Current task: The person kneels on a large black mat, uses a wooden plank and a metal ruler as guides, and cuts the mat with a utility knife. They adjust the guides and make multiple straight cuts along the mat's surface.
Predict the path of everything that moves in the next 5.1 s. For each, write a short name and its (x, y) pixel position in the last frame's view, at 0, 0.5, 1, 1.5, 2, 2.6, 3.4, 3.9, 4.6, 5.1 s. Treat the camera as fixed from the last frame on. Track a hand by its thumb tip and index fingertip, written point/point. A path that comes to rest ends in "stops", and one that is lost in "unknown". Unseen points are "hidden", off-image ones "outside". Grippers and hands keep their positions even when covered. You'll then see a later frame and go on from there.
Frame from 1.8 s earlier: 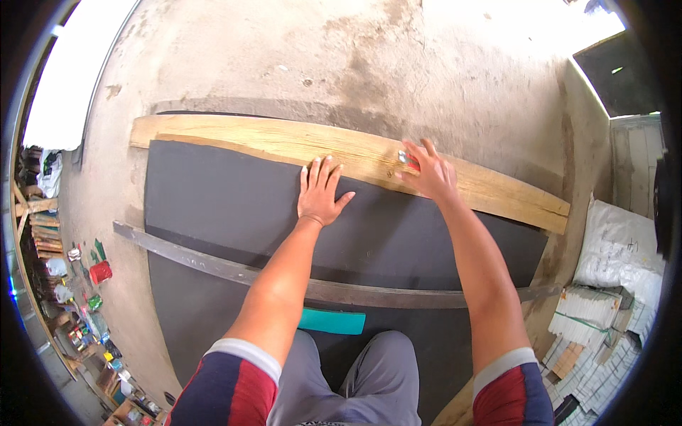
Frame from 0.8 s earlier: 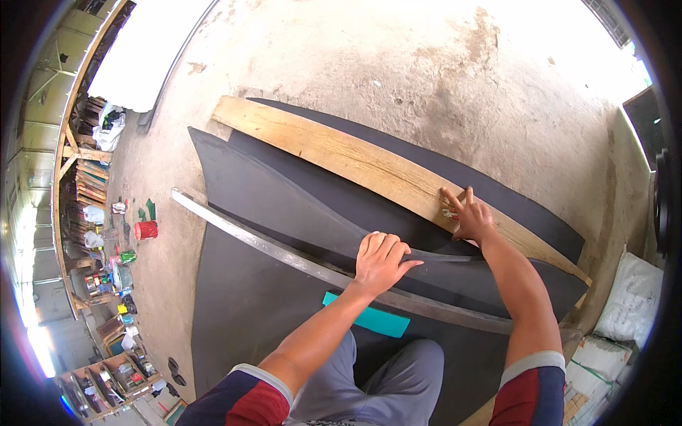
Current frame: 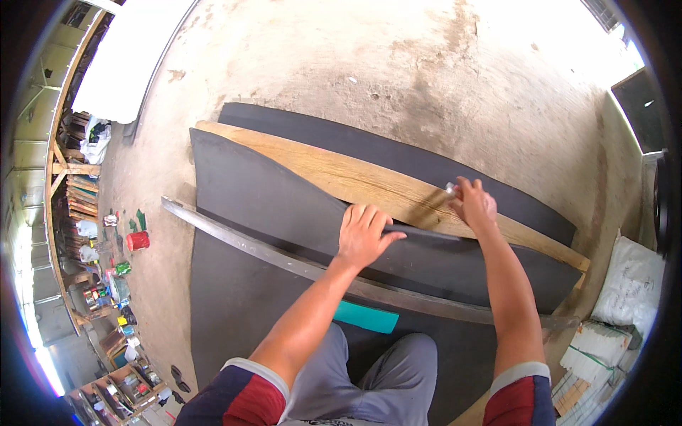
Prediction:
large black foam mat: (362, 300) (383, 269) (396, 267) (358, 270) (397, 270) (361, 269) (361, 278) stops
long metal ruler: (362, 288) (362, 288) (362, 288) (362, 288) (362, 288) (362, 288) (362, 288) (371, 272) (389, 209) (382, 217)
red utility knife: (455, 192) (469, 216) (466, 212) (487, 219) (482, 219) (490, 219) (445, 292) (448, 300) (475, 246) (434, 180)
left hand: (405, 235)/(387, 222) (394, 191)/(393, 170) (400, 202)/(393, 174) (405, 202)/(395, 172) (398, 201)/(392, 174) (407, 196)/(395, 175) (367, 247)/(366, 218) (330, 273)/(333, 250) (368, 197)/(364, 165) (372, 190)/(361, 169)
right hand: (454, 210)/(459, 186) (456, 214)/(474, 204) (456, 215)/(472, 206) (474, 221)/(491, 207) (467, 219)/(484, 213) (478, 218)/(494, 212) (437, 293)/(452, 274) (444, 300)/(457, 282) (464, 250)/(479, 229) (432, 190)/(439, 179)

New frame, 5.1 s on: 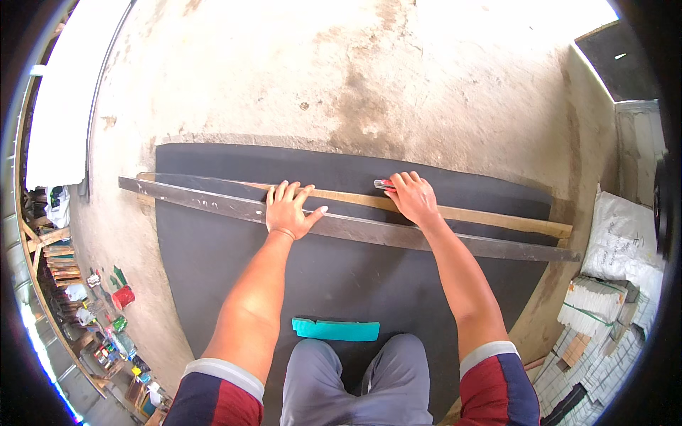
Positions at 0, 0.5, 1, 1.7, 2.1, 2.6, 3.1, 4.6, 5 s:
long metal ruler: (343, 227) (359, 228) (370, 220) (332, 212) (332, 213) (337, 217) (337, 219) (339, 226) (339, 226)
left hand: (324, 209)/(309, 187) (321, 212)/(311, 186) (316, 230)/(313, 188) (327, 227)/(318, 183) (326, 226)/(317, 184) (325, 225)/(317, 187) (324, 226)/(317, 188) (309, 183)/(303, 180) (313, 187)/(308, 182)
right hand: (390, 194)/(395, 182) (415, 249)/(440, 216) (415, 243)/(433, 207) (423, 239)/(440, 207) (423, 238)/(440, 207) (423, 238)/(439, 207) (422, 238)/(439, 207) (427, 230)/(442, 207) (409, 183)/(408, 170)

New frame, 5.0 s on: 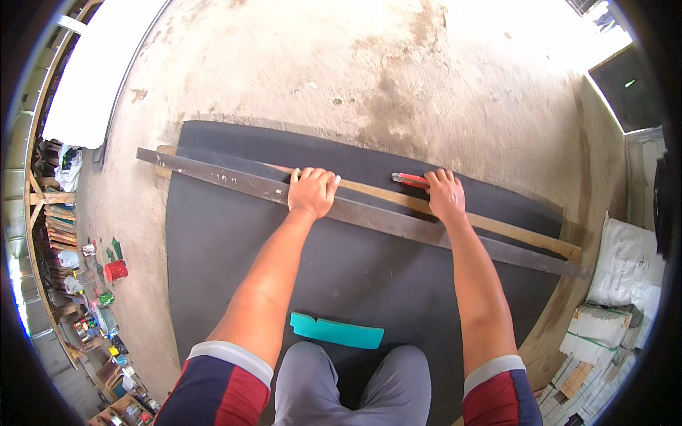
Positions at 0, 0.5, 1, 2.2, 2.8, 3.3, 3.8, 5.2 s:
red utility knife: (416, 181) (414, 195) (349, 309) (263, 417) (274, 421) (273, 414) (285, 409) (437, 217)
left hand: (336, 178)/(331, 176) (337, 179)/(334, 173) (340, 271)/(350, 267) (235, 408)/(245, 400) (237, 407)/(252, 403) (237, 392)/(249, 390) (260, 383)/(268, 381) (363, 239)/(360, 192)
right hand: (429, 189)/(429, 177) (412, 209)/(409, 201) (353, 328)/(347, 311) (276, 411)/(270, 402) (285, 412)/(281, 406) (284, 413)/(279, 405) (287, 410)/(282, 402) (438, 225)/(446, 223)

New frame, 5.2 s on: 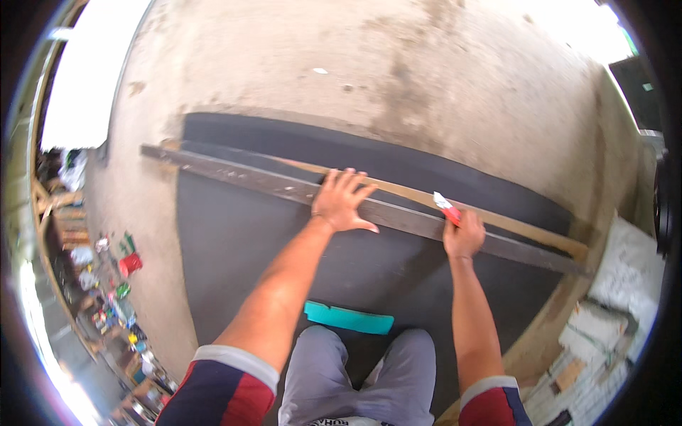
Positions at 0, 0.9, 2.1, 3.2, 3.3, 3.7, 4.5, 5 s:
long metal ruler: (371, 211) (390, 216) (355, 201) (360, 208) (361, 210) (366, 215) (362, 207) (362, 208)
red utility knife: (451, 213) (441, 212) (376, 241) (431, 197) (427, 197) (418, 202) (417, 207) (420, 207)
teal foam strip: (348, 318) (348, 318) (279, 277) (287, 272) stops
left hand: (376, 232)/(374, 183) (370, 228)/(370, 185) (274, 287)/(264, 267) (342, 191)/(339, 167) (344, 207)/(340, 169) (340, 218)/(339, 176) (345, 216)/(342, 173) (347, 217)/(343, 174)
right hand: (451, 218)/(460, 217) (445, 220)/(453, 212) (385, 242)/(385, 228) (432, 202)/(437, 200) (431, 203)/(436, 199) (423, 205)/(429, 203) (418, 203)/(427, 206) (422, 203)/(430, 208)

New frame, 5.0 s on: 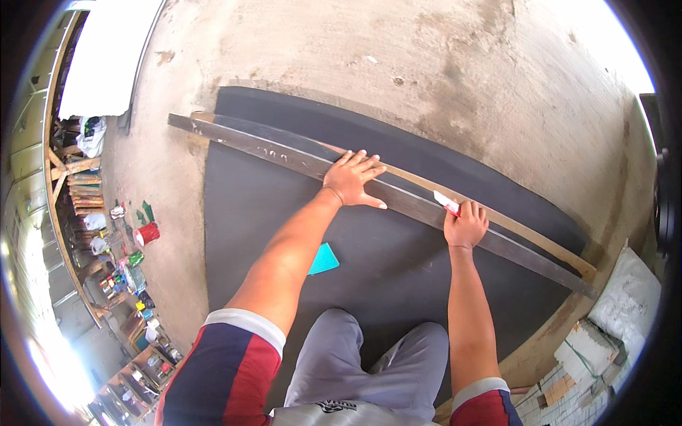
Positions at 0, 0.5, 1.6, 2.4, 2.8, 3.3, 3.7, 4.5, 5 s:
long metal ruler: (390, 197) (388, 205) (375, 215) stops
red utility knife: (452, 207) (448, 210) (404, 186) (402, 161) (408, 166) (408, 169) (409, 168) (277, 127) (231, 127)
left hand: (382, 208)/(382, 165) (380, 172)/(375, 160) (373, 169)/(371, 164) (376, 171)/(374, 165) (354, 157)/(350, 151) (249, 123)/(246, 119) (216, 125)/(207, 128) (209, 131)/(215, 144) (215, 129)/(219, 144)
right hand: (454, 202)/(461, 209) (451, 205)/(459, 211) (405, 194)/(399, 177) (403, 172)/(411, 161) (407, 179)/(415, 168) (408, 183)/(415, 170) (407, 180)/(415, 169) (283, 134)/(284, 127) (237, 133)/(242, 127)

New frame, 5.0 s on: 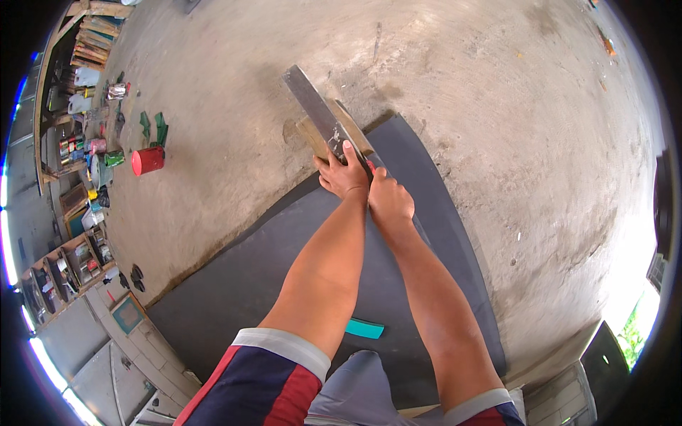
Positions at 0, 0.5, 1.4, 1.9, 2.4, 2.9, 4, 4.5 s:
red utility knife: (372, 167) (371, 168) (399, 225) (426, 275) (442, 311) (454, 334) (462, 348) (460, 346)
left hand: (345, 142)/(325, 147) (344, 140)/(324, 144) (331, 134)/(314, 138) (330, 130)/(314, 138) (323, 127)/(312, 137) (324, 120)/(308, 140) (445, 269)/(427, 246) (441, 271)/(437, 251)
right hand: (379, 187)/(385, 181) (377, 183)/(382, 181) (405, 246)/(409, 237) (431, 295)/(434, 290) (447, 327)/(449, 321) (458, 347)/(460, 343) (465, 359)/(469, 352) (463, 357)/(464, 353)

